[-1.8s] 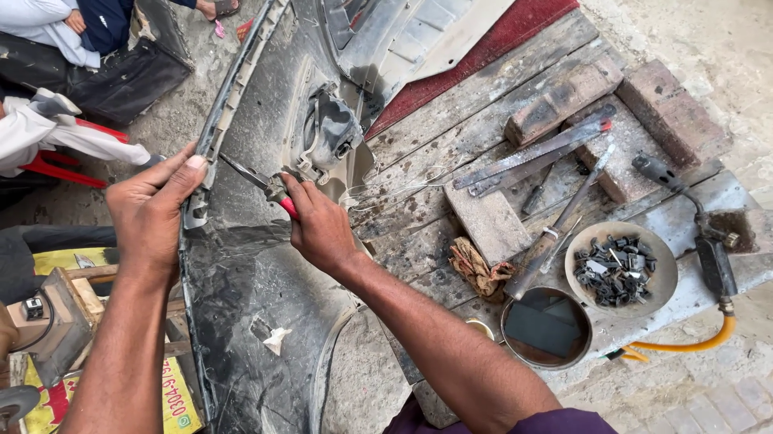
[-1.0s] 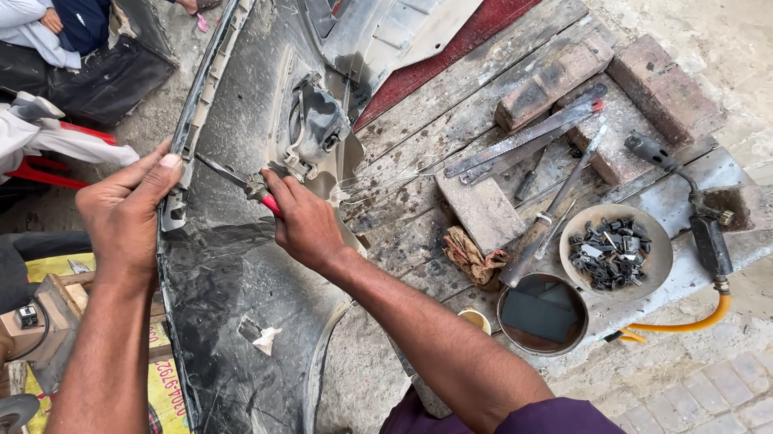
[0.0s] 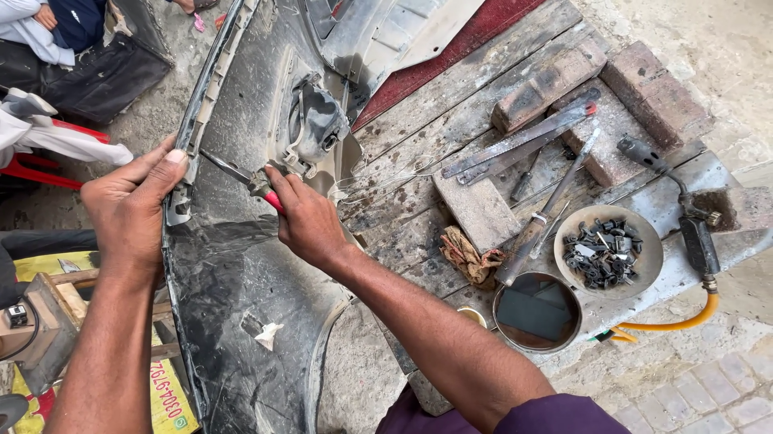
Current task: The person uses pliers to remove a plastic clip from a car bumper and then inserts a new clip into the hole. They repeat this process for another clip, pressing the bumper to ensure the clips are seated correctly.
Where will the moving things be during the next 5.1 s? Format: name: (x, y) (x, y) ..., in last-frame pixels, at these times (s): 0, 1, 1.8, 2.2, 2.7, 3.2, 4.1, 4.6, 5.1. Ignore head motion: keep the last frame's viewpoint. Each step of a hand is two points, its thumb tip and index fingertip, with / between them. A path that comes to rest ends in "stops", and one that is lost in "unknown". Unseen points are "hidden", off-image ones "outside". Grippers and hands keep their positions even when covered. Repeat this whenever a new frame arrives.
black car bumper: (277, 151) (277, 150) (253, 157) (232, 154) (233, 138) (226, 110) (239, 103) (219, 106) (228, 104)
red-handled pliers: (256, 183) (256, 182) (348, 244) (236, 312) stops
left hand: (185, 157)/(168, 135) (185, 156)/(171, 133) (188, 154)/(174, 129) (191, 144)/(183, 128) (196, 144)/(194, 124) (188, 146)/(186, 128) (179, 150)/(175, 130) (179, 149)/(175, 131) (185, 149)/(180, 129)
right hand: (270, 198)/(268, 166) (277, 201)/(266, 165) (396, 251)/(402, 235) (478, 302)/(490, 302) (457, 293)/(477, 291) (180, 185)/(229, 152) (246, 222)/(220, 147) (222, 109)/(224, 136) (243, 103)/(236, 133)

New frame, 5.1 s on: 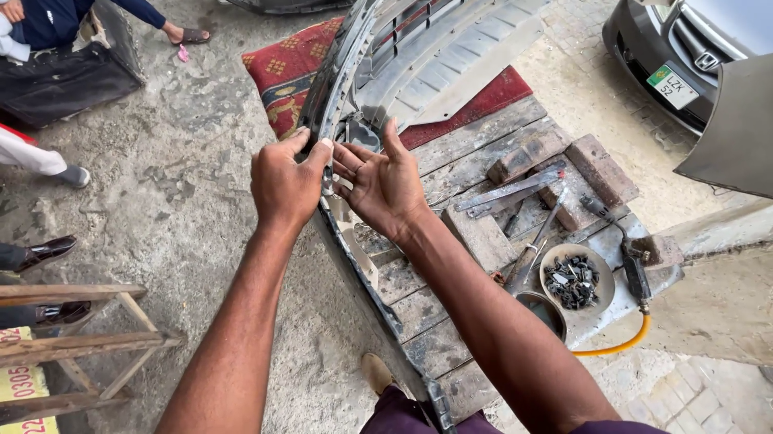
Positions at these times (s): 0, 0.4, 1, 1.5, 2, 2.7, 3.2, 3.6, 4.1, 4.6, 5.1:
black car bumper: (365, 118) (365, 115) (375, 104) (378, 100) (373, 92) (374, 87) (375, 92) (369, 92) stops
right hand: (397, 117)/(342, 144) (396, 117)/(333, 140) (376, 129)/(318, 141) (372, 130)/(318, 146) (380, 102)/(343, 143) (366, 99)/(329, 136) (352, 118)/(332, 133) (338, 134)/(338, 142) (402, 125)/(354, 138) (384, 124)/(344, 140) (372, 140)/(339, 147)

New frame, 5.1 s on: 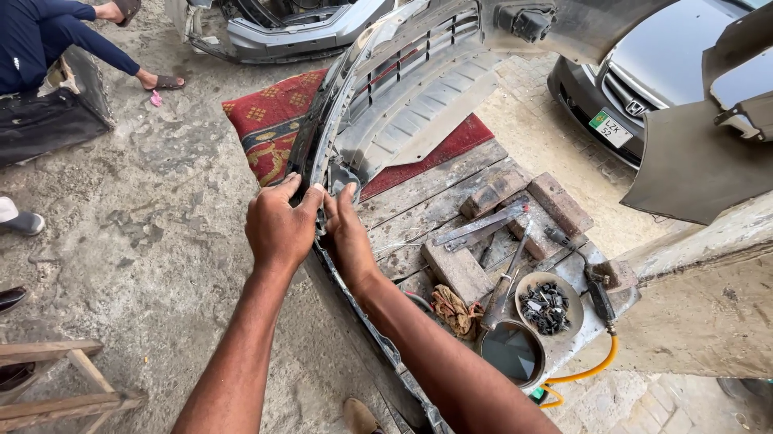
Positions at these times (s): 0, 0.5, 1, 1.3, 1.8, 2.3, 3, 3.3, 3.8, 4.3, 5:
black car bumper: (353, 145) (347, 146) (351, 144) (352, 144) (330, 158) (322, 161) (299, 172) (297, 173) (294, 173) (303, 172) (301, 172)
left hand: (316, 188)/(298, 175) (315, 189)/(298, 176) (316, 186)/(298, 172) (317, 184)/(300, 172) (317, 185)/(304, 172) (315, 189)/(301, 173) (280, 194)/(285, 169) stops
right hand: (360, 184)/(326, 190) (385, 199)/(338, 189) (369, 184)/(328, 189) (349, 184)/(320, 193) (365, 179)/(338, 184) (345, 180)/(331, 183) (313, 174)/(315, 183) (312, 169)/(318, 175) (309, 167)/(315, 172) (330, 167)/(343, 171) (316, 156)/(328, 173)

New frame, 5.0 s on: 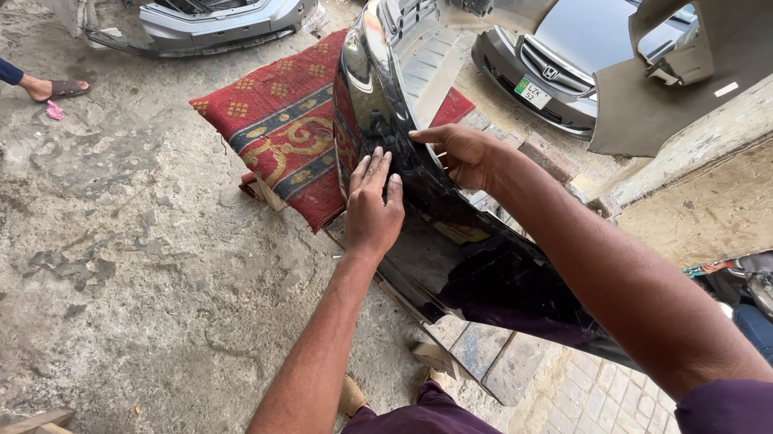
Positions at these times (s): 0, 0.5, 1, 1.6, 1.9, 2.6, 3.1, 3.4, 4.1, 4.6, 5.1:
black car bumper: (401, 149) (400, 151) (400, 151) (400, 149) (397, 144) (404, 140) (393, 144) (396, 138) (400, 133) (378, 152) (364, 156)
left hand: (394, 178)/(391, 152) (392, 179)/(390, 153) (392, 179)/(389, 153) (394, 178)/(392, 152) (419, 167)/(391, 152) (421, 171)/(392, 149) (411, 173)/(386, 151) (414, 174)/(388, 151) (405, 173)/(386, 138) (395, 130)/(413, 107) (388, 158)/(410, 110)
right hand: (413, 132)/(418, 149) (414, 132)/(421, 151) (409, 133)/(413, 149) (411, 139)/(414, 151) (414, 138)/(419, 153) (416, 132)/(422, 145) (401, 141)/(415, 149) (407, 138)/(424, 148) (420, 135)/(427, 149) (421, 168)/(428, 165) (408, 166)/(419, 167)

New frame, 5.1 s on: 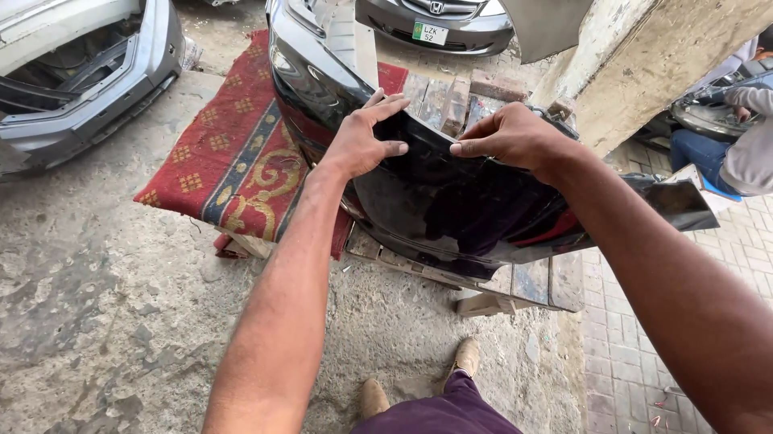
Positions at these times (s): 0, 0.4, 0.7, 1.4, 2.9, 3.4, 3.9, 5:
black car bumper: (393, 163) (390, 165) (396, 175) (412, 184) (439, 185) (510, 168) (501, 154) (488, 128)
left hand: (411, 154)/(411, 100) (410, 154)/(410, 101) (449, 168)/(448, 124) (463, 172)/(464, 136) (482, 160)/(470, 141) (506, 161)/(492, 130) (504, 168)/(489, 133) (493, 164)/(488, 142)
right hand: (450, 152)/(454, 148) (452, 152)/(454, 149) (475, 151)/(474, 152) (500, 182)/(488, 149) (528, 153)/(529, 156) (639, 143)/(628, 152) (612, 148)/(604, 160) (518, 189)/(520, 190)

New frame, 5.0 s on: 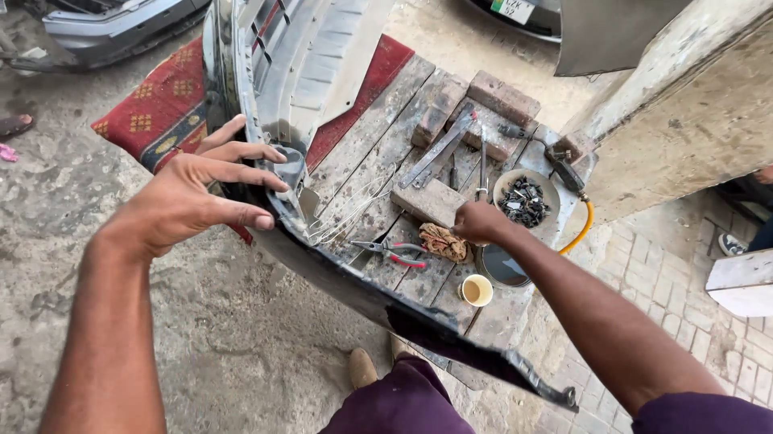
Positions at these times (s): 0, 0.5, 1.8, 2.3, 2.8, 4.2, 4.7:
black car bumper: (287, 175) (297, 154) (281, 147) (284, 147) (295, 144) (290, 143) (270, 153)
red-handled pliers: (390, 251) (388, 233) (451, 154) (487, 127) hidden (370, 138) (348, 165)
wooden-handled soldering iron: (482, 187) (482, 187) (460, 192) (446, 175) stops
left hand: (272, 224)/(284, 192) (273, 225)/(284, 192) (271, 226)/(286, 189) (271, 225)/(285, 195) (273, 229)/(285, 199) (310, 110)/(308, 97) (299, 112)/(302, 111)
right hand: (449, 231)/(454, 232) (407, 261)/(397, 245) (442, 193)/(455, 199) (500, 169)/(501, 168) (527, 117)/(531, 128) (384, 187)/(384, 191) (371, 207)/(374, 204)

